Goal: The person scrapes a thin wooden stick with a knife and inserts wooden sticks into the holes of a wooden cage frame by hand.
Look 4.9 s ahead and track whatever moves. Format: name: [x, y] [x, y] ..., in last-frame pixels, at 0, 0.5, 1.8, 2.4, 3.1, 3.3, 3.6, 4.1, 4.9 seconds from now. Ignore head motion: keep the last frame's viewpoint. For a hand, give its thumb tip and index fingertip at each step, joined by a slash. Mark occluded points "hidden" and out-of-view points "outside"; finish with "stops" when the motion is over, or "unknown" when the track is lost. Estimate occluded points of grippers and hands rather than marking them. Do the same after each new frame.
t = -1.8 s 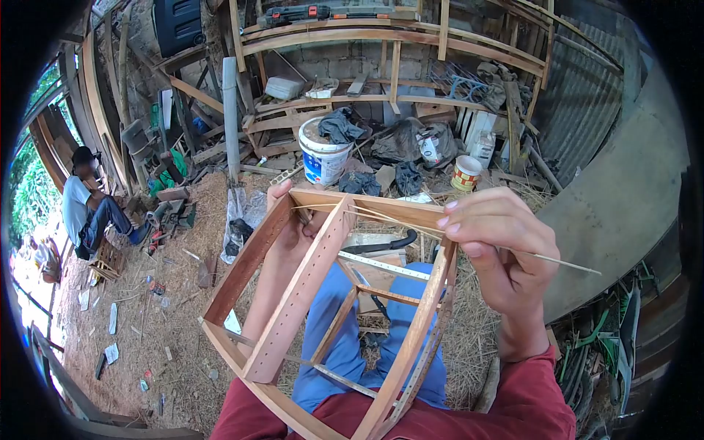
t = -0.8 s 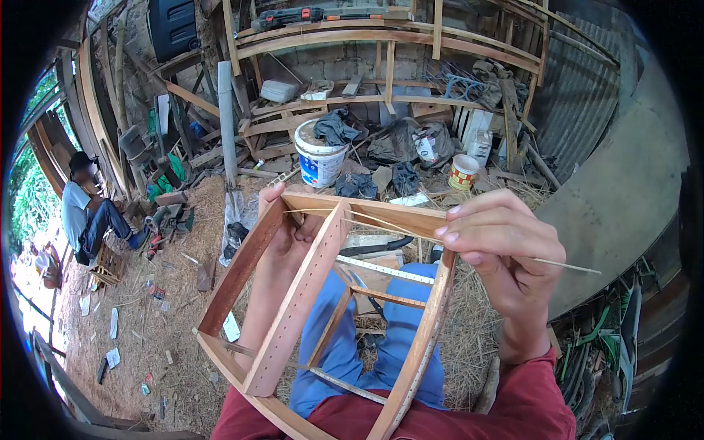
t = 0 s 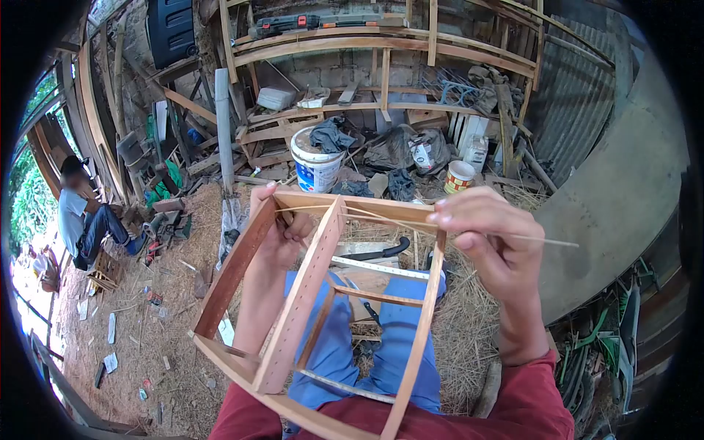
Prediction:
wooden cage frame: [328, 313] [333, 291] [355, 344] [352, 341] [357, 339] [366, 339] [367, 338] [363, 337] [371, 337]
thin wooden stick: [462, 228] [430, 215] [440, 285] [440, 283] [441, 283] [449, 282] [452, 284] [434, 286] [417, 288]
left hand: [267, 181]/[296, 203] [245, 180]/[269, 196] [275, 264]/[316, 262] [270, 263]/[312, 262] [292, 261]/[327, 262] [307, 258]/[336, 259] [305, 259]/[336, 259] [291, 260]/[327, 263] [306, 261]/[337, 261]
right hand: [445, 247]/[445, 229] [548, 190]/[551, 165] [421, 289]/[420, 281] [420, 289]/[416, 279] [417, 292]/[411, 283] [428, 292]/[427, 283] [448, 289]/[450, 279] [440, 287]/[440, 278] [435, 290]/[439, 282]

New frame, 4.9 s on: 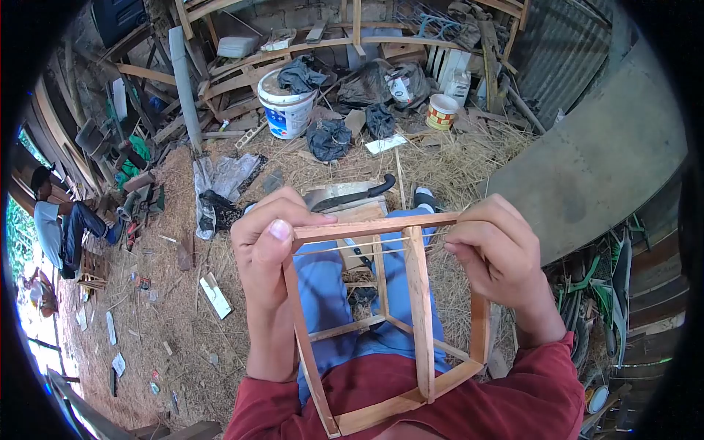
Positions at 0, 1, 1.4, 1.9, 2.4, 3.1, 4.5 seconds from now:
wooden cage frame: [382, 317] [386, 315] [369, 315] [345, 311] [340, 316] [344, 315] [351, 313]
thin wooden stick: [429, 245] [397, 252] [367, 245] [340, 242] [334, 250] [341, 247] [348, 247]
left hand: [284, 230]/[324, 220] [290, 228]/[329, 218] [243, 219]/[298, 214] [212, 201]/[269, 203] [208, 204]/[262, 212] [215, 204]/[272, 205] [222, 204]/[281, 205]
right hand: [449, 246]/[457, 238] [443, 244]/[450, 238] [433, 252]/[442, 242] [405, 244]/[399, 236] [403, 247]/[393, 241] [408, 247]/[402, 240] [420, 246]/[413, 240]

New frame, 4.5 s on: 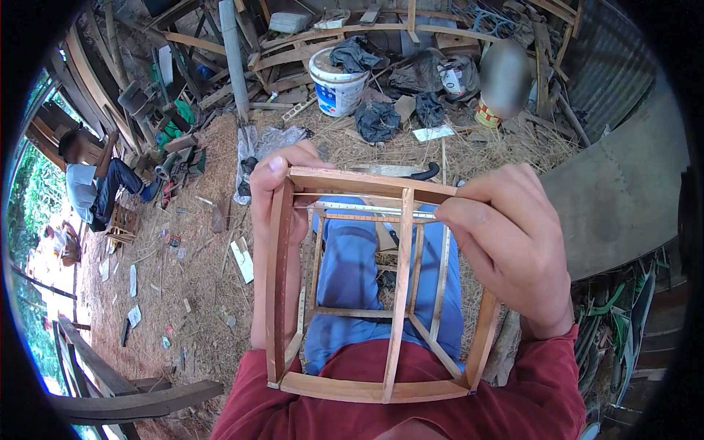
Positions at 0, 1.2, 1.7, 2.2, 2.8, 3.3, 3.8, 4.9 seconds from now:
thin wooden stick: [391, 213] [392, 214] [391, 215] [392, 215] [397, 218] [393, 227] stops
left hand: [270, 157]/[328, 168] [272, 157]/[330, 168] [273, 157]/[328, 172] [274, 157]/[328, 174] [283, 164]/[341, 173] [275, 176]/[337, 182] stops
right hand: [460, 224]/[456, 214] [459, 223]/[455, 215] [459, 224]/[456, 215] [457, 225]/[457, 217] [467, 227]/[472, 220] [452, 236]/[461, 227] [452, 234]/[463, 226] [461, 235]/[468, 227]

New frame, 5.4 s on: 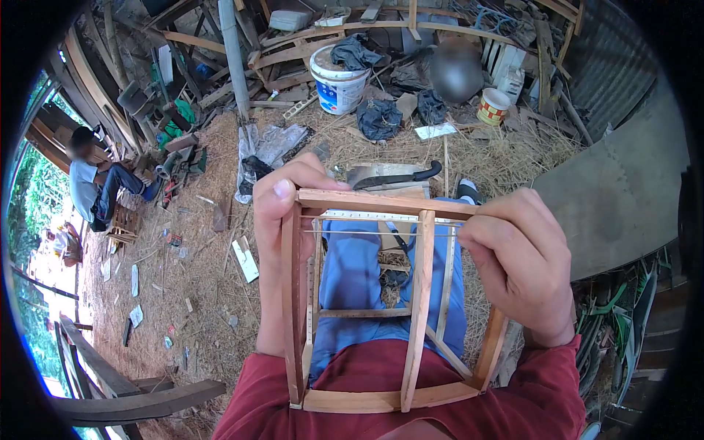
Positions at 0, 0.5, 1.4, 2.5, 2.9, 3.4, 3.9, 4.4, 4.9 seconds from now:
wooden cage frame: [394, 301] [393, 301] [391, 302] [387, 299] [377, 299] [397, 315] [408, 325] [405, 319] [397, 316]
thin wooden stick: [403, 233] [402, 233] [398, 234] [403, 226] [391, 230] [433, 245] [448, 248] [445, 244] [436, 240]
left hand: [275, 186]/[339, 188] [275, 186]/[339, 186] [274, 188]/[338, 188] [270, 186]/[328, 185] [262, 190]/[323, 187] [338, 200]/[378, 200] [345, 209]/[387, 209] [319, 185]/[386, 205] [314, 185]/[378, 204]
right hand: [467, 239]/[475, 232] [468, 240]/[475, 232] [462, 240]/[468, 233] [488, 234]/[495, 224] [487, 236]/[493, 228] [403, 265]/[400, 252] [398, 272]/[395, 255] [397, 277]/[383, 245] [388, 273]/[372, 243]

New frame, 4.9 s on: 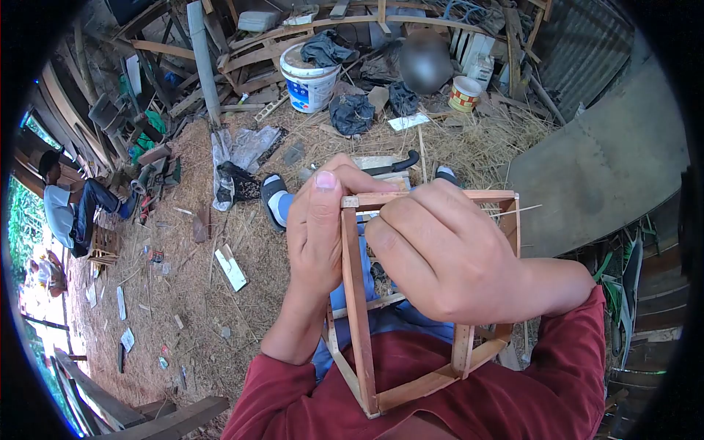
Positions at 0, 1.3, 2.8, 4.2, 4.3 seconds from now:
wooden cage frame: [420, 299] [429, 271] [428, 267] [440, 270] [442, 273]
thin wooden stick: [449, 219] [434, 214] [421, 212] [432, 221] [433, 222]
left hand: [324, 174]/[385, 190] [313, 167]/[366, 183] [290, 179]/[341, 186] [303, 189]/[353, 192] [296, 194]/[350, 195]
right hand: [402, 258]/[388, 229] [523, 198]/[527, 193] [509, 197]/[506, 194] [515, 207]/[514, 206] [516, 205]/[514, 205]

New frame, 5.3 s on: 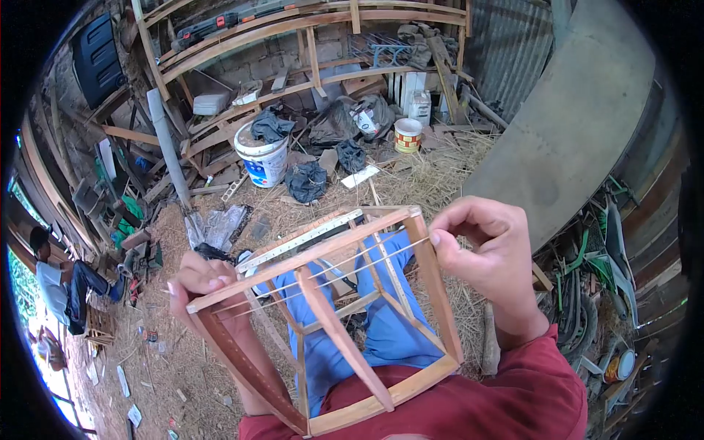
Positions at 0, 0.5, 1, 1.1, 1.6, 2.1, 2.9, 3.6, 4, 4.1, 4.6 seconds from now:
wooden cage frame: [336, 321] [350, 319] [356, 313] [358, 313] [361, 311] [363, 307] [349, 309] stops
thin wooden stick: [333, 279] [346, 278] [346, 260] [351, 260] [388, 245] [405, 240] [408, 238] [412, 242] [415, 241] stops
left hand: [160, 282]/[209, 289] [157, 315]/[236, 277] [395, 283]/[393, 237] [401, 267]/[395, 230] [400, 248]/[394, 231] [401, 245]/[392, 236] [398, 243]/[386, 240] [400, 245]/[391, 241] [404, 246]/[395, 243] stops
right hand: [433, 236]/[432, 233] [444, 232]/[442, 229] [438, 220]/[436, 217] [438, 221]/[436, 219] [427, 220]/[424, 220] [425, 231]/[423, 227] [420, 234]/[418, 231] [422, 239]/[424, 237] [426, 239]/[430, 236] [429, 238]/[433, 235] [433, 239]/[432, 238]

